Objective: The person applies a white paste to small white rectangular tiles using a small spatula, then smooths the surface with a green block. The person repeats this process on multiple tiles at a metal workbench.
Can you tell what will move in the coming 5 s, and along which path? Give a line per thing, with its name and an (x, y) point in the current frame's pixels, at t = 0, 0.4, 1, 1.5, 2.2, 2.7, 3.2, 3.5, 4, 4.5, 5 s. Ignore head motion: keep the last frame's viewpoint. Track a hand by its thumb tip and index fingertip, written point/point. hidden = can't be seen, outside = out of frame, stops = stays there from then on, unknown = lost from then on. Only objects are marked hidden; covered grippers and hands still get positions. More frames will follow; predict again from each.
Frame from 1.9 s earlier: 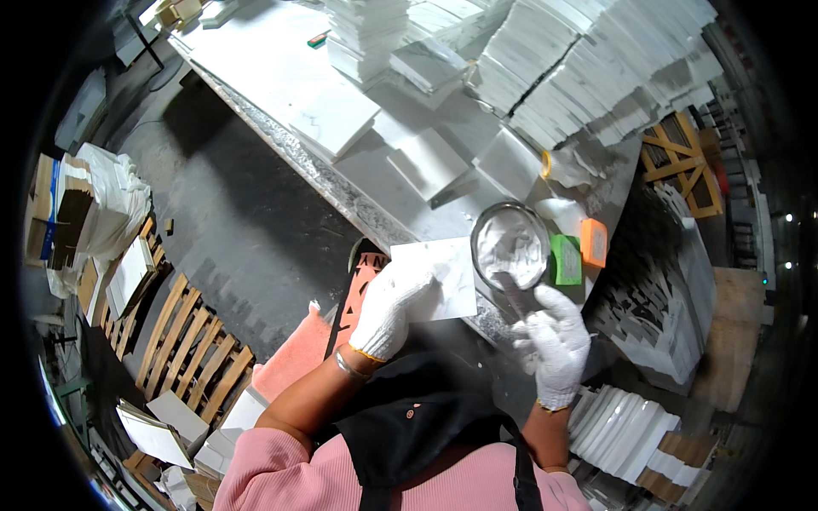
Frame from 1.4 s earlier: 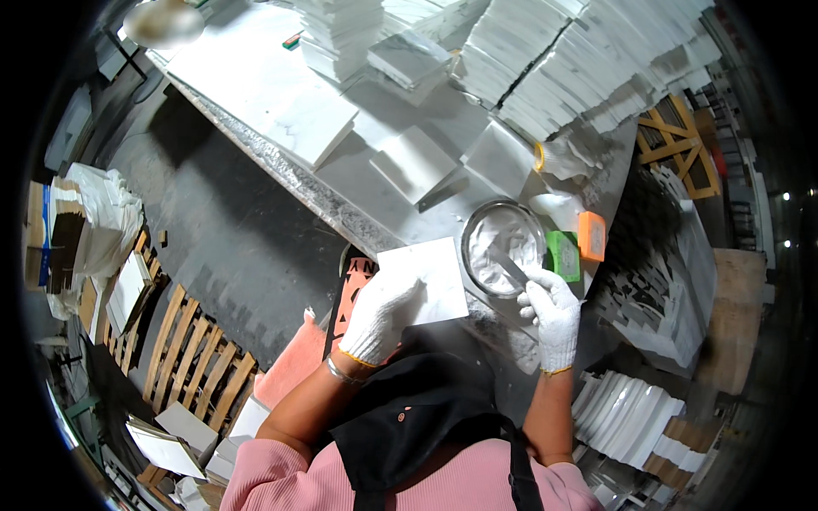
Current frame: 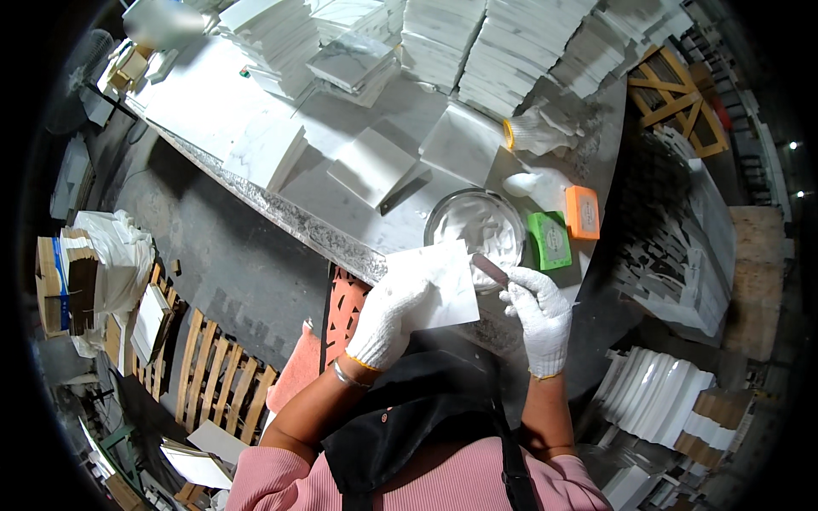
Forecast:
small white squeeze bottle: (521, 185) (521, 185) (521, 185) (521, 185) (537, 214) (520, 282) (514, 287) stops
right hand: (514, 289)/(511, 271) (520, 294)/(516, 276) (520, 284)/(515, 270) (519, 264)/(531, 244) (529, 230)/(533, 209) (527, 299)/(527, 272) stops

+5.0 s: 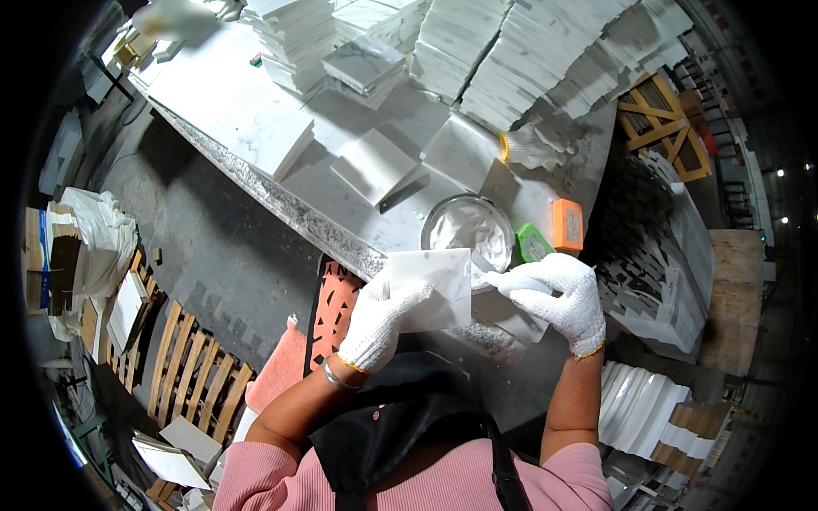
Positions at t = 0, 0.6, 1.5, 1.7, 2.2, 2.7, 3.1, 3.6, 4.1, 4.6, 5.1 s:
square white marble tile: (431, 290) (427, 287) (415, 268) (415, 266) (415, 265) (429, 259) (475, 238) (518, 326) (517, 318) stops
small metal spatula blade: (484, 266) (484, 266) (484, 266) (499, 269) (486, 257) (515, 258) (526, 287) (579, 331) (569, 313) (564, 310) (558, 319)
small white squeeze bottle: (506, 282) (539, 261) (513, 186) stops
left hand: (425, 288)/(426, 267) (417, 283)/(424, 267) (405, 268)/(408, 251) (407, 266)/(408, 247) (410, 265)/(410, 241) (423, 257)/(422, 235) (463, 258)/(465, 227) (517, 324)/(516, 303) (497, 345)/(516, 301) (488, 342)/(510, 304) (488, 341)/(508, 303)
right hand: (517, 298)/(518, 274) (537, 273)/(539, 245) (510, 277)/(519, 254) (494, 293)/(503, 264) (499, 267)/(492, 256) (514, 276)/(514, 260) (512, 298)/(523, 276) (563, 346)/(562, 334) (549, 325)/(551, 311) (547, 323)/(547, 311) (540, 334)/(540, 321)

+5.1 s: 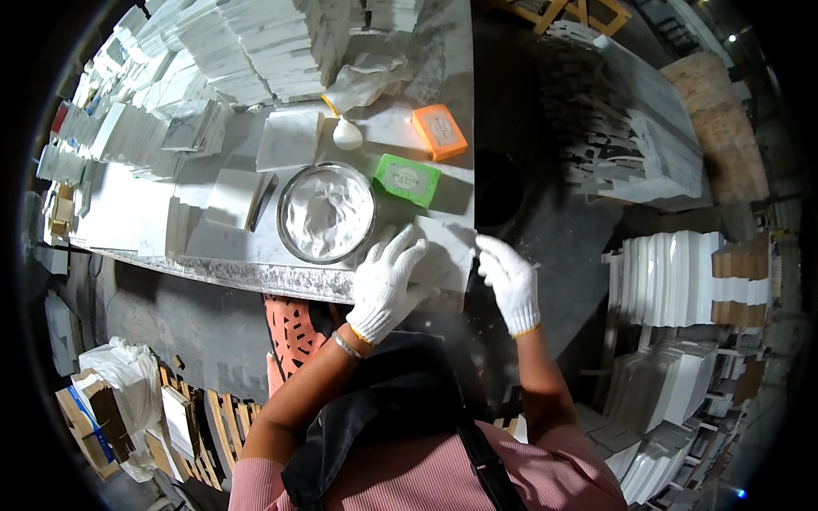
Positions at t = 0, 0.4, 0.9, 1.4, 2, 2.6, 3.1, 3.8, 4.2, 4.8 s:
small metal spatula blade: (464, 236) (452, 246) (448, 256) (487, 249) (474, 271) (525, 272) (522, 237) (484, 216) (457, 229) (454, 249)
left hand: (427, 291)/(422, 245) (427, 290)/(421, 247) (428, 290)/(422, 246) (431, 297)/(424, 240) (457, 284)/(450, 222) (483, 329)/(485, 267) (456, 307)/(455, 247) (457, 285)/(444, 208) stops
right hand: (483, 258)/(478, 244) (477, 261)/(473, 248) (476, 274)/(471, 261) (491, 279)/(491, 274) (486, 279)/(488, 274) (522, 297)/(525, 296) (521, 264)/(520, 265) (486, 240)/(485, 235) (476, 249)/(472, 235) (476, 258)/(471, 244)

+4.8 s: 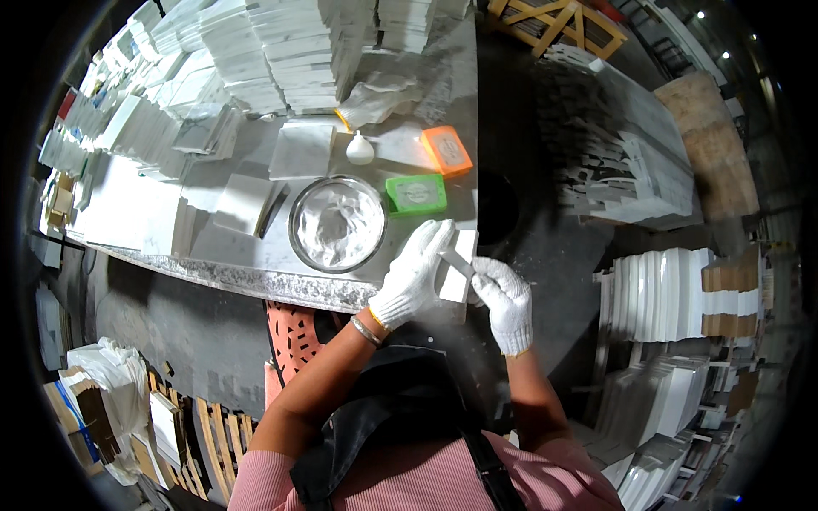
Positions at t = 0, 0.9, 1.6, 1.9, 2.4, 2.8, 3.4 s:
square white marble tile: (455, 266) (473, 255) (460, 267) (459, 266) (458, 266) (445, 270) (449, 265)
small metal spatula blade: (458, 263) (356, 238) (378, 242) stops
green sanding block: (415, 194) (415, 194) (410, 191) (511, 243) (489, 261) (476, 259) (479, 240)
left hand: (459, 294)/(447, 224) (462, 292)/(460, 243) (459, 284)/(458, 229) (454, 297)/(454, 233) (453, 289)/(455, 236) (440, 270)/(450, 230) (446, 276)/(450, 231)
right hand: (478, 272)/(474, 258) (378, 230)/(377, 221) (422, 212)/(413, 173) (525, 239)/(526, 216) (483, 267)/(502, 235) (468, 266)/(491, 233) (465, 257)/(489, 226)

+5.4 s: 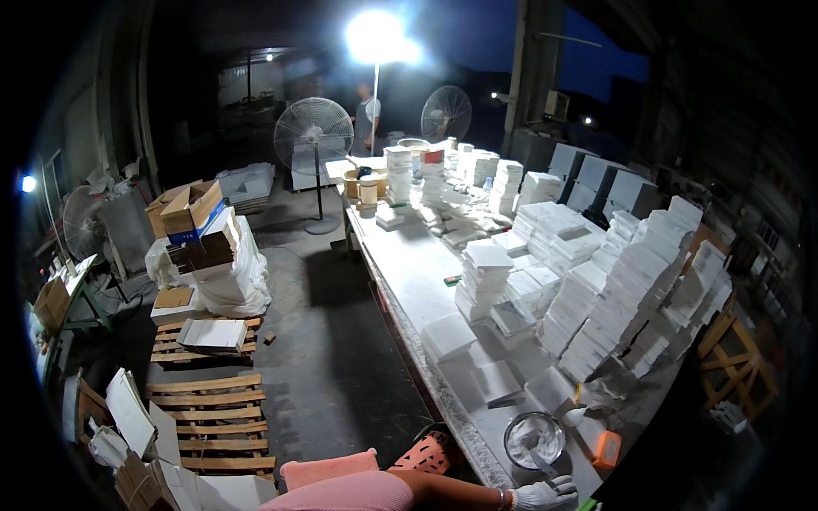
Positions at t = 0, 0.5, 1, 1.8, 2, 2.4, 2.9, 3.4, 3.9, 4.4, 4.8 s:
square white marble tile: hidden (556, 509) outside outside outside outside (537, 503) (510, 482) (506, 465) (502, 467) (499, 464)
green sanding block: (589, 505) (590, 503) outside (584, 461) stops
left hand: (561, 505)/(574, 498) outside/(567, 496) outside/(571, 494) outside/(565, 495) outside/(567, 507) outside/(565, 483) (522, 500)/(531, 491) (502, 467)/(508, 465) (504, 453)/(507, 455) (494, 455)/(502, 456) (489, 455)/(496, 451)
right hand: (584, 510)/(595, 500) (584, 506)/(599, 498) outside/(601, 507) outside/(581, 507) (598, 505)/(603, 498) outside (545, 506)/(547, 503) (564, 470)/(572, 463) (539, 474)/(550, 464) (555, 467)/(559, 464) (553, 459)/(553, 453)

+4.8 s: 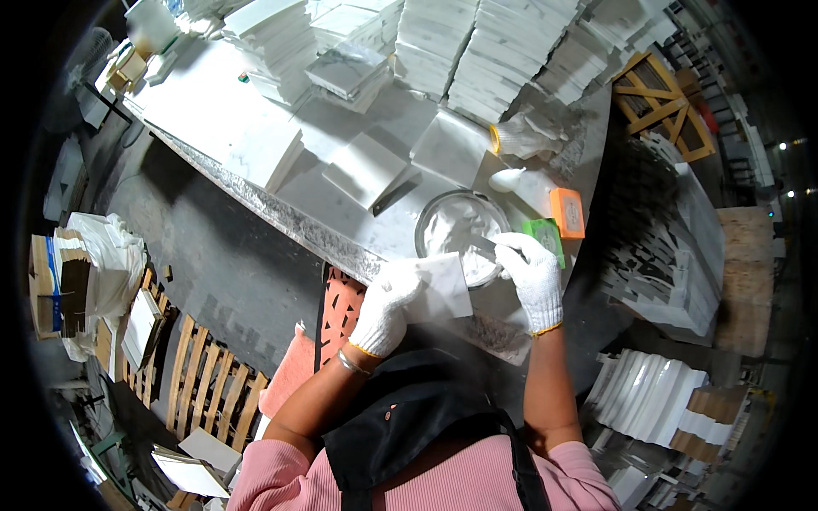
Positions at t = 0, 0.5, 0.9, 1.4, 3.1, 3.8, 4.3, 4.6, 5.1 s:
small white squeeze bottle: (506, 180) (506, 180) (506, 180) (506, 180) (506, 180) (506, 180) (506, 181) (522, 189) (509, 264)
right hand: (501, 250)/(497, 240) (495, 253)/(488, 245) (506, 263)/(504, 250) (505, 262)/(504, 248) (502, 261)/(499, 249) (500, 247)/(497, 238) (505, 191)/(518, 171) (512, 200)/(516, 182) (507, 279)/(509, 255)

